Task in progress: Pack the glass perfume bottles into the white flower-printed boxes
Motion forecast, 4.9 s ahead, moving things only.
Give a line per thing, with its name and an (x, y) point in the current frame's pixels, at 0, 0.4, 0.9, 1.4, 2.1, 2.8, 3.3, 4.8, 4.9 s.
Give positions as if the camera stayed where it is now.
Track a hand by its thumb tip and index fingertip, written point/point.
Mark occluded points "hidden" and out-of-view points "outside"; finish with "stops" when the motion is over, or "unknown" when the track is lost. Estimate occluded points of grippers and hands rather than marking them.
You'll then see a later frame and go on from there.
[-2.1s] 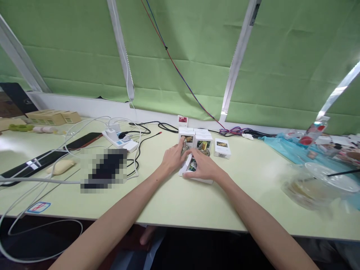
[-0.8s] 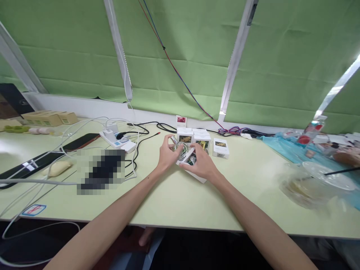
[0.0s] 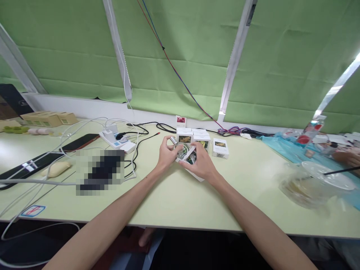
left hand: (184, 145)/(175, 140) (186, 147)/(177, 142) (188, 149)/(181, 145) (188, 150)/(181, 145) (183, 143)/(180, 146) (179, 146)/(179, 147) (181, 146)/(176, 148) (181, 148)/(177, 151) (182, 149)/(177, 151)

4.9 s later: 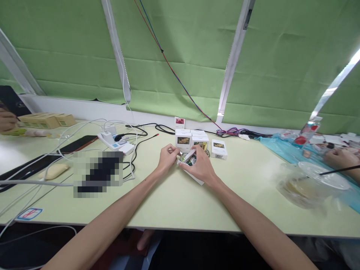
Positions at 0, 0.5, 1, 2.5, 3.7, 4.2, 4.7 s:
left hand: (181, 150)/(176, 152) (182, 150)/(177, 153) (183, 150)/(177, 153) (188, 151)/(179, 155) (189, 151)/(183, 156) (189, 153)/(184, 157) (189, 149)/(184, 158)

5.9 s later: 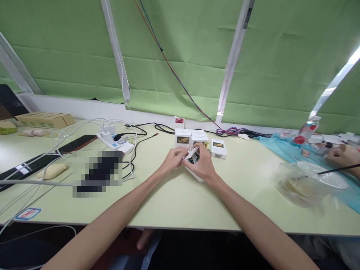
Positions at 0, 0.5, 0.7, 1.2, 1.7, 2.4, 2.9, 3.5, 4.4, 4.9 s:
left hand: (190, 147)/(190, 158) (183, 143)/(187, 152) (183, 144)/(187, 150) (184, 146)/(187, 151) (185, 147)/(186, 152) (177, 142)/(180, 143) (181, 145)/(186, 150) (183, 146)/(188, 153) (188, 148)/(189, 151) (190, 149)/(188, 151)
right hand: (183, 159)/(193, 148) (182, 158)/(194, 145) (182, 158)/(194, 145) (185, 157)/(196, 145) (184, 159)/(196, 146) (183, 161)/(194, 145) (183, 162)/(193, 145) (184, 161)/(193, 145) (185, 158)/(194, 141) (186, 158)/(195, 139)

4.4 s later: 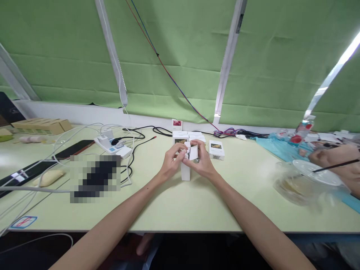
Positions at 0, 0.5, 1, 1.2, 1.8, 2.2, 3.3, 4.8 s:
left hand: (185, 151)/(186, 154) (187, 152)/(186, 154) (184, 154)/(184, 151) (185, 154)/(182, 149) (184, 155)/(184, 151) (187, 154)/(186, 151) (193, 158)/(193, 151) (196, 159)/(191, 151)
right hand: (183, 160)/(191, 143) (183, 160)/(192, 141) (183, 160)/(189, 144) (183, 159)/(188, 147) (184, 160)/(188, 149) (187, 154)/(187, 143) (195, 148)/(191, 146) (197, 148)/(190, 149)

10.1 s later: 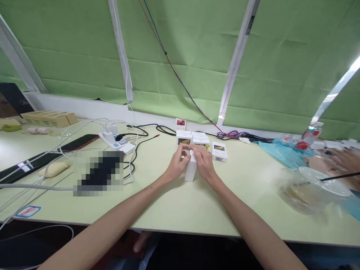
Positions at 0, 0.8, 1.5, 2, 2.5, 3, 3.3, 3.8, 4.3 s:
white flower-printed box: (191, 165) (190, 165) (190, 163) (186, 159) (184, 154) (184, 154) (183, 153) (183, 150) (183, 148)
left hand: (190, 155)/(190, 152) (189, 153)/(192, 151) (197, 162)/(193, 151) (189, 156)/(187, 147) (186, 149)/(183, 142) (187, 153)/(183, 141) (186, 157)/(182, 143) (182, 153)/(182, 140) (180, 153)/(183, 139)
right hand: (195, 148)/(186, 149) (194, 150)/(185, 148) (207, 146)/(199, 148) (211, 145)/(204, 147) (214, 144)/(206, 147) (215, 143)/(211, 144) (217, 143)/(213, 143) (218, 145)/(216, 145) (219, 145)/(217, 145)

